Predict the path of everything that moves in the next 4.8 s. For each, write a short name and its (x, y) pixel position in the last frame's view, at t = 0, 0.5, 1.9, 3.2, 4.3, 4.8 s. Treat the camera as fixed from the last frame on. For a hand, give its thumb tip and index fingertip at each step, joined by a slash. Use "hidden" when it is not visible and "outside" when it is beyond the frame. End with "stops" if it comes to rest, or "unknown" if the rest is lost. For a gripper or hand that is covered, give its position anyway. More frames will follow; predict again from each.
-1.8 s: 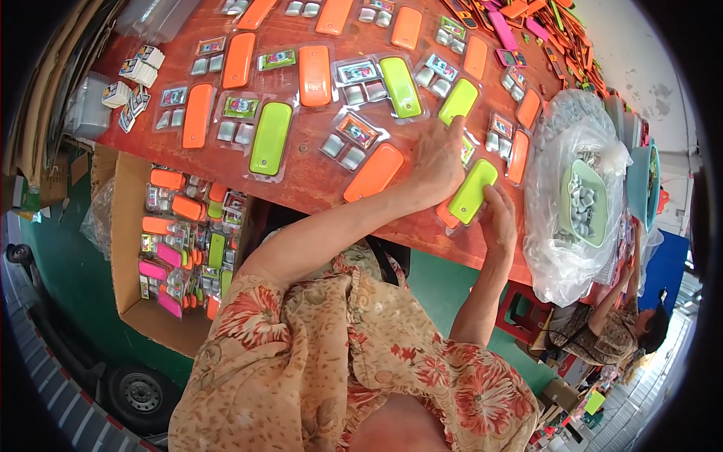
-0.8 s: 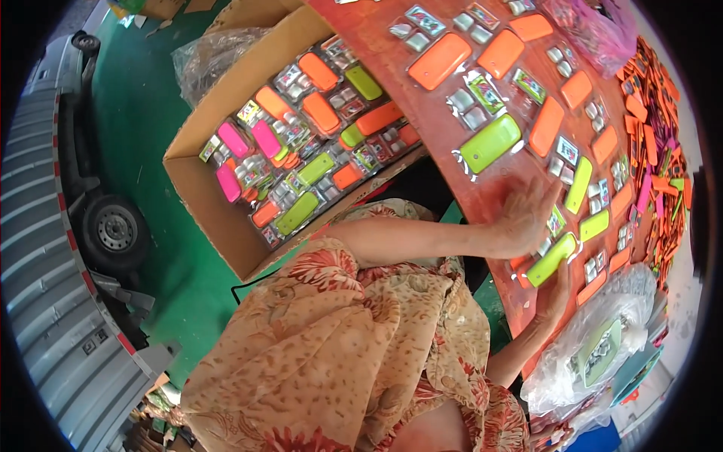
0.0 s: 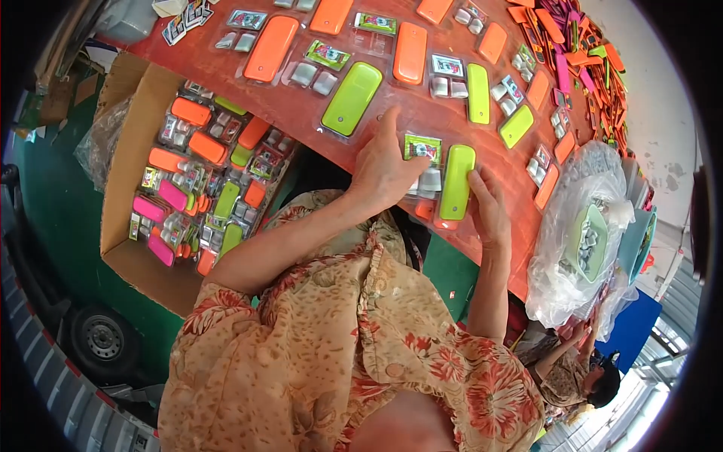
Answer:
stack of blister packs with green toy phone on top: (441, 179) (372, 182) (249, 207) (246, 215) (239, 208) (239, 208)
orange toy phone blister pack: (259, 44) (259, 44) (259, 44) (259, 44) (259, 44) (264, 78)
green toy phone blister pack: (336, 89) (336, 89) (336, 89) (336, 89) (358, 95) (377, 119)
left hand: (425, 163)/(393, 114) (345, 150)/(318, 96) (236, 198)/(240, 178) (188, 192)/(186, 184) (248, 26)/(235, 21) (236, 71)/(233, 81)
right hand: (475, 173)/(464, 165) (415, 181)/(395, 154) (261, 207)/(268, 196) (252, 205)/(247, 196) (386, 115)/(410, 92) (412, 128)/(409, 115)

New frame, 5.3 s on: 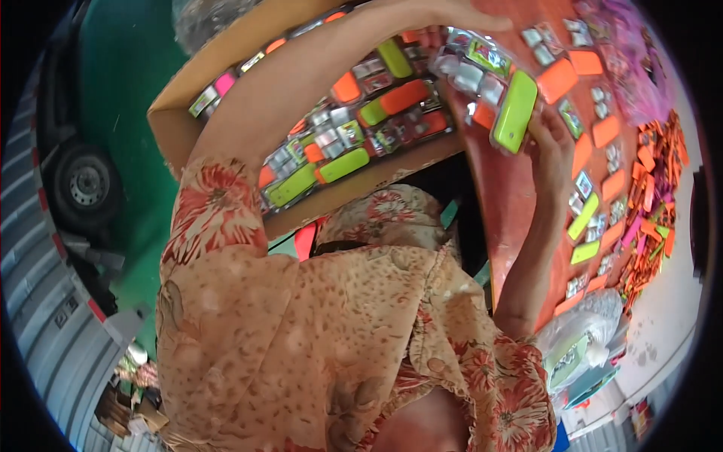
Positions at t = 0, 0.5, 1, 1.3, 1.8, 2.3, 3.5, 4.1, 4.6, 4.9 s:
green toy phone blister pack: (499, 96) (461, 88) (357, 116) (295, 173) (277, 197) (260, 193) (259, 186) (248, 198) (244, 194) (256, 183)
left hand: (518, 28)/(466, 27) (441, 70)/(427, 75) (319, 119)/(324, 107) (279, 186)/(286, 171) (273, 192)/(280, 180) (255, 192)/(261, 185) (265, 187)/(248, 175) (271, 192)/(270, 175) (271, 192)/(265, 174) (260, 177)/(256, 163)
right hand: (538, 121)/(533, 111) (507, 91)/(503, 85) (393, 97)/(391, 92) (314, 151)/(313, 147) (294, 180)/(293, 168) (299, 198)/(297, 188) (312, 204)/(310, 196) (318, 201)/(316, 191) (327, 188)/(322, 176) (550, 127)/(554, 113)

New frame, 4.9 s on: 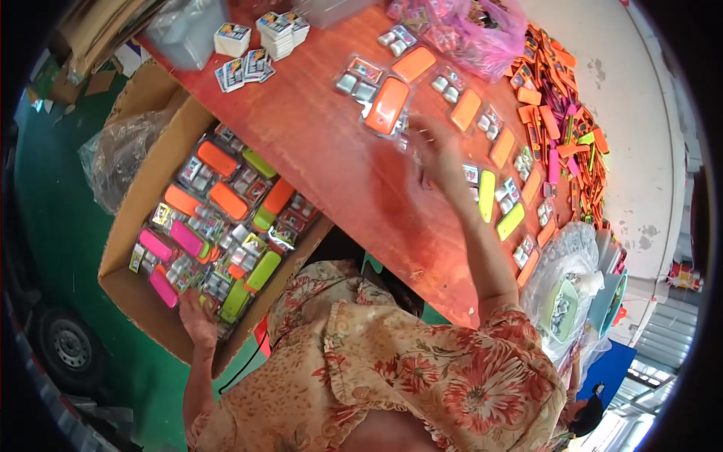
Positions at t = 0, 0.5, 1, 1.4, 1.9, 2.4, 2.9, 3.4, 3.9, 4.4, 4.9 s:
orange toy phone blister pack with red card: (375, 96) (375, 96) (355, 92) (341, 84) (331, 77) (337, 81) (355, 98) (357, 112) stops
small silver-wrapped candies: hidden hidden hidden hidden hidden (546, 306) (566, 243) (379, 100) (407, 148) (410, 148) (404, 154)
left hand: (207, 299)/(199, 289) (320, 61)/(306, 56) (317, 66)/(308, 72) (299, 57)/(293, 63) (292, 52)/(286, 57) (296, 55)/(290, 60) (317, 73)/(310, 81) (324, 94)/(318, 101) (325, 94)/(318, 98) (321, 93)/(314, 96) (314, 94)/(307, 98)
right hand: (408, 147)/(408, 132) (473, 151)/(474, 143) (527, 201)/(533, 192) (554, 315)/(557, 316) (555, 310)/(557, 307) (540, 308)/(542, 311) (565, 248)/(563, 244) (388, 104)/(389, 102) (409, 146)/(415, 144) (433, 158)/(428, 143) (419, 170)/(415, 163)

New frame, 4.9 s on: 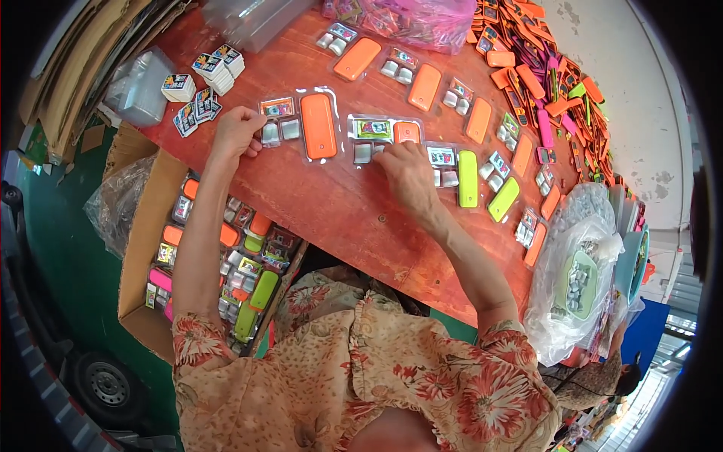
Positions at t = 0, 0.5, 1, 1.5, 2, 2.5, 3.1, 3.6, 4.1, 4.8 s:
orange toy phone blister pack with red card: (303, 124) (288, 115) (343, 122) (404, 140) (357, 161) (355, 181) (236, 260) (228, 332) (229, 325) (235, 328)
orange toy phone blister pack with green sachet: (387, 140) (387, 140) (387, 140) (419, 163) hidden hidden hidden hidden hidden hidden
left hand: (267, 117)/(263, 123) (248, 120)/(247, 124) (292, 117)/(290, 126) (362, 121)/(354, 120) (330, 180)/(315, 174) (324, 204)/(304, 191) (226, 248)/(231, 226) (231, 320)/(228, 308) (234, 316)/(232, 302) (233, 319)/(226, 304)
right hand: (388, 167)/(382, 160) (450, 152)/(450, 135) (464, 169)/(463, 159) (429, 130)/(432, 115) (377, 132)/(374, 109) (379, 158)/(377, 136) (279, 255)/(284, 211) (303, 279)/(295, 251) (309, 292)/(297, 276) (354, 290)/(341, 269)

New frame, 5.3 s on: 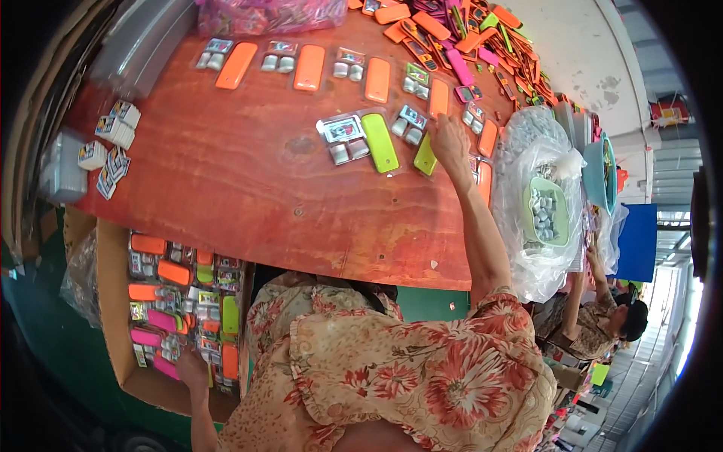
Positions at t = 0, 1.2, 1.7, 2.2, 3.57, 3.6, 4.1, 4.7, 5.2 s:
green toy phone blister pack: (363, 141) (354, 141) (346, 155) (302, 185) hidden hidden hidden hidden hidden
green toy phone blister pack: (420, 142) (383, 151) (350, 150) (308, 174) (203, 334) (203, 342) (221, 372) (226, 375) (229, 371)
orange toy phone blister pack with red card: (481, 181) (481, 181) (467, 172) (435, 177) (432, 171) stops
left hand: (196, 351)/(190, 343) (360, 90)/(330, 107) (333, 137)/(317, 134) (289, 171)/(288, 171) (197, 345)/(196, 336) (199, 353)/(199, 346) (225, 382)/(226, 381) (234, 385)/(235, 385) (235, 386)/(236, 385)
right hand: (435, 126)/(442, 122) (392, 127)/(388, 122) (463, 156)/(465, 145) (449, 164)/(460, 149) (274, 206)/(264, 189) (272, 209)/(262, 192) (248, 263)/(230, 251) (266, 282)/(247, 271) (237, 348)/(225, 351)

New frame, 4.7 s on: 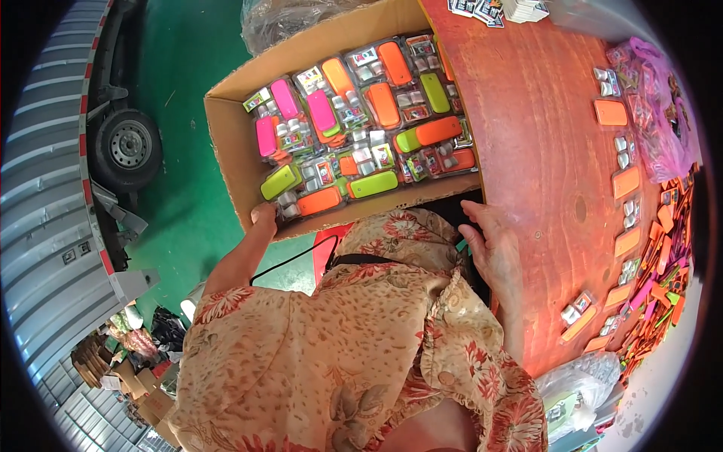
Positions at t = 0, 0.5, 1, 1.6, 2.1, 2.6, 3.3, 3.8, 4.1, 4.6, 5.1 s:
orange toy phone blister pack with red card: (577, 316) (577, 316) (577, 316) (577, 316) (577, 316) (575, 309) (567, 269) (576, 271) (595, 219) (559, 131) (450, 132)
orange toy phone blister pack with blue card: (610, 101) (610, 101) (610, 101) (610, 101) (610, 101) (610, 101) (610, 100) (595, 101) (584, 138) (550, 127) (441, 143)
left hand: (277, 203)/(277, 204) (279, 205)/(279, 205) (284, 211)/(276, 213) (303, 198)/(306, 172) (296, 200)/(299, 179) (289, 179)/(286, 163) (581, 85)/(591, 75) (570, 104)/(576, 85) (561, 121)/(570, 103) (560, 95)/(535, 87) (441, 90)/(444, 91)
right hand: (468, 228)/(471, 205) (341, 202)/(330, 191) (349, 200)/(341, 190) (353, 202)/(348, 193) (320, 196)/(319, 191) (582, 304)/(592, 305) (571, 293)/(569, 293) (575, 294)/(569, 295) (596, 245)/(590, 249) (573, 151)/(568, 153) (474, 162)/(475, 150)

